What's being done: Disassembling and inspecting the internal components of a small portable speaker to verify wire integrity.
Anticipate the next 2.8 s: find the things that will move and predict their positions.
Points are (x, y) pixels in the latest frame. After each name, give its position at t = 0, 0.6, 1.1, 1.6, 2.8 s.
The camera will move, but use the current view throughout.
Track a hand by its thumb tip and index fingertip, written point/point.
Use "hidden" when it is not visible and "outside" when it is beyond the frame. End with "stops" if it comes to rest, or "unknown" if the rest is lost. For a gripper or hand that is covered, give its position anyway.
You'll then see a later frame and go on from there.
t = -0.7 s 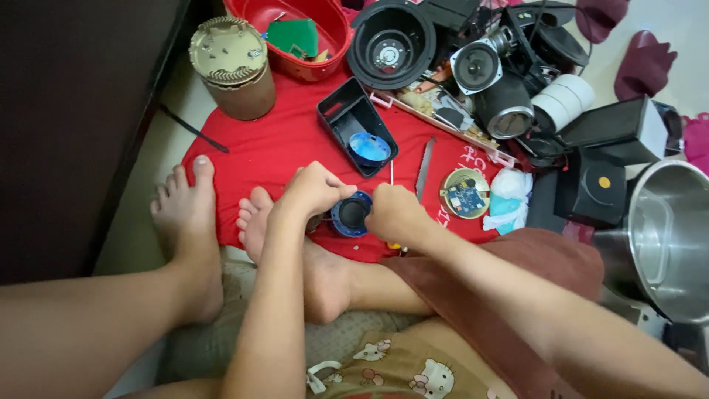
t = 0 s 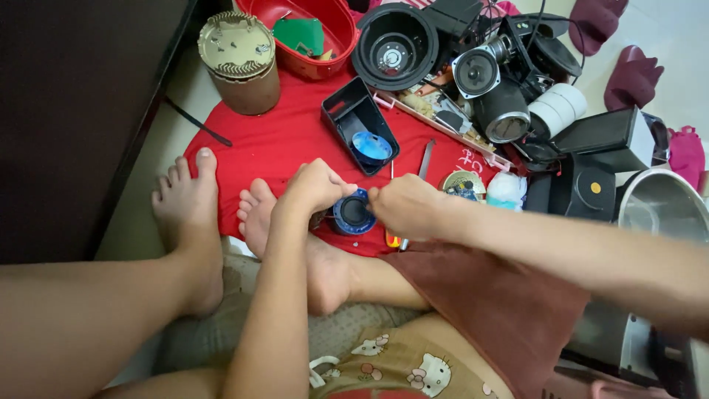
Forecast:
small blue speaker housing with black driver: (353, 212) (357, 211) (354, 212) (363, 212) (368, 220)
left hand: (353, 191)/(347, 189) (354, 190)/(347, 187) (351, 192)/(345, 190) (356, 200)/(354, 188) (359, 219)/(360, 209)
right hand: (386, 208)/(386, 202) (377, 205)/(391, 213) (388, 213)/(391, 211) (391, 213)/(393, 214) (409, 227)/(398, 220)

